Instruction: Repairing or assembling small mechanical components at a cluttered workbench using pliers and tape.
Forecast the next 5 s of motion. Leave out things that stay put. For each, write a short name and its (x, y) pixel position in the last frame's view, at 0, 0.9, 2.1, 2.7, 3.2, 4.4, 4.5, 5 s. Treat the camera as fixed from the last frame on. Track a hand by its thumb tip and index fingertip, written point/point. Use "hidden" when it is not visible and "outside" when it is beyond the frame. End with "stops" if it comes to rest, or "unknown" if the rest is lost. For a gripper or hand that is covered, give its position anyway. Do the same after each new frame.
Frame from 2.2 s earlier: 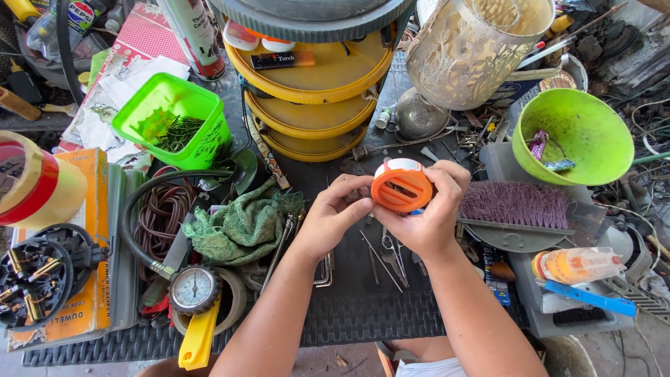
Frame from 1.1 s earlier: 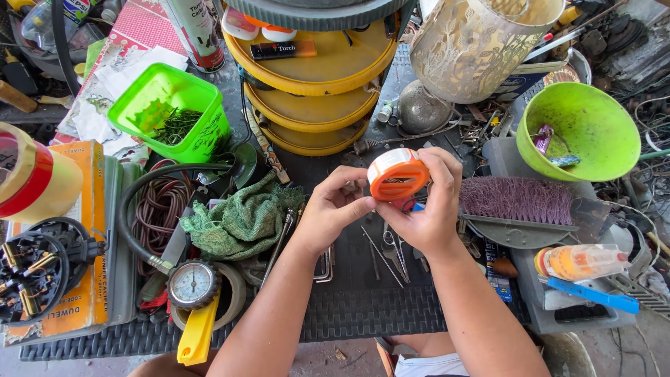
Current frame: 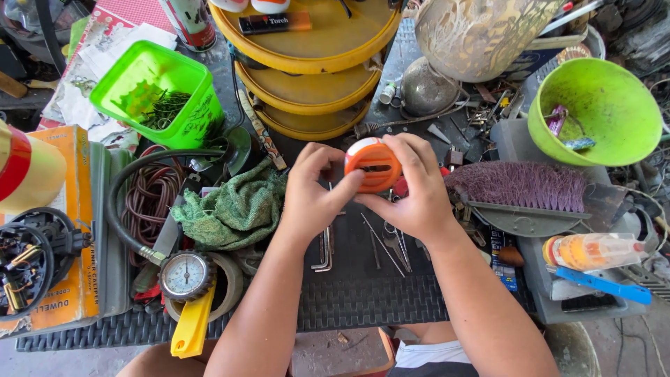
round orange-lidded container: (373, 165) (295, 144) stops
small off-white block component: hidden hidden hidden (277, 135) (271, 136) (358, 156) (365, 164) (375, 170)
left hand: (360, 171)/(346, 159) (285, 151)/(273, 131) (353, 178)/(364, 168) (272, 140)/(266, 125) (268, 140)/(259, 127) (355, 164)/(351, 143) (360, 171)/(360, 150) (373, 187)/(369, 164)
right hand: (359, 189)/(389, 139) (419, 143)/(420, 139) (395, 144)/(394, 133) (395, 151)/(397, 144) (398, 149)/(401, 144) (386, 165)/(380, 151) (382, 177)/(377, 159) (383, 177)/(375, 163)

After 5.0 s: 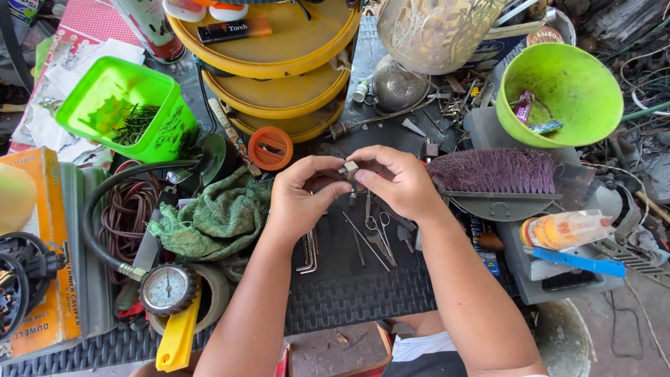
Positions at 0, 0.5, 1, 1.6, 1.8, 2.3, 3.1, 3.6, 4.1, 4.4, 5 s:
small off-white block component: (351, 168) (356, 166) (441, 174) (542, 134) stops
purple-bristled hand brush: (494, 175) (494, 175) (494, 175) (494, 175) (494, 175) (494, 175) (492, 166) (487, 141) (639, 138) (657, 59) outside
left hand: (349, 184)/(343, 161) (354, 183)/(349, 162) (348, 174)/(347, 181) (361, 195)/(374, 177) (372, 217)/(384, 190) (367, 215)/(371, 206) (365, 211)/(370, 197) (362, 208)/(368, 193) (360, 209)/(367, 192) (359, 209)/(365, 191) (362, 204)/(367, 186)
right hand: (358, 173)/(348, 160) (357, 175)/(351, 161) (449, 179)/(450, 171) (494, 179)/(498, 171) (465, 188)/(462, 183) (451, 210)/(453, 210) (485, 190)/(484, 202) (555, 177)/(546, 172) outside outside outside

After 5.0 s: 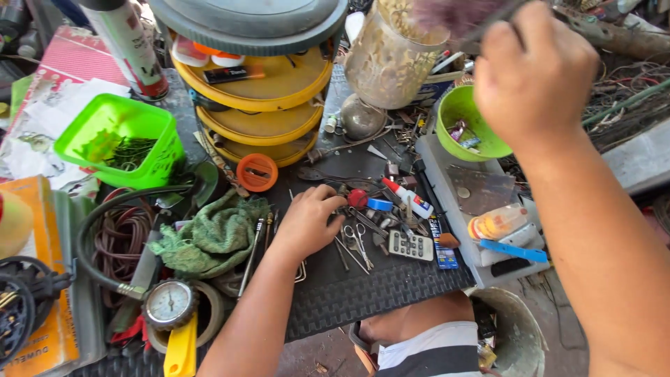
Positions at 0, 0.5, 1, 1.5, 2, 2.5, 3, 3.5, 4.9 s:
blue and white tape roll: (380, 204) (380, 204) (380, 204) (378, 203) (361, 200) (354, 193) (356, 204) (352, 201) (173, 304)
left hand: (342, 216)/(345, 201) (344, 217)/(346, 204) (335, 213)/(339, 200) (329, 206)/(333, 195) (355, 205)/(352, 188) (342, 198)/(347, 186) (344, 204)/(345, 193) (353, 204)/(346, 193) (347, 204)/(340, 189)
right hand: (509, 43)/(500, 49) (350, 61)/(341, 68) (372, 161)/(366, 157) (384, 201)/(378, 203) (374, 190)/(364, 199) (362, 193)/(365, 189) (355, 204)/(371, 200) (359, 199)/(363, 191) (181, 310)/(159, 306)

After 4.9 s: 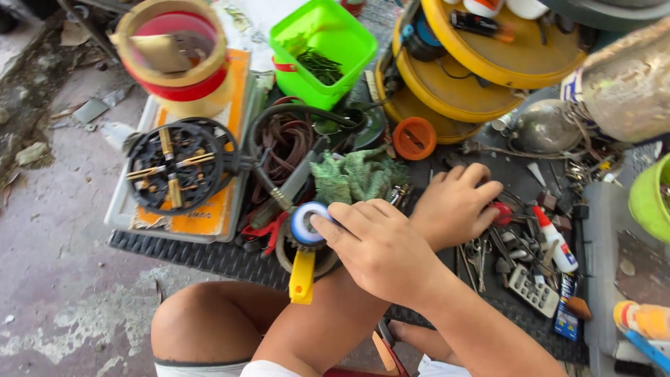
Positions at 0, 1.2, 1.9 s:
blue and white tape roll: (310, 223) (293, 222) (293, 222)
left hand: (497, 211)/(495, 191) (462, 197)/(466, 191) (468, 214)/(473, 197)
right hand: (336, 236)/(319, 222) (522, 198)/(520, 192) (525, 194)/(516, 198)

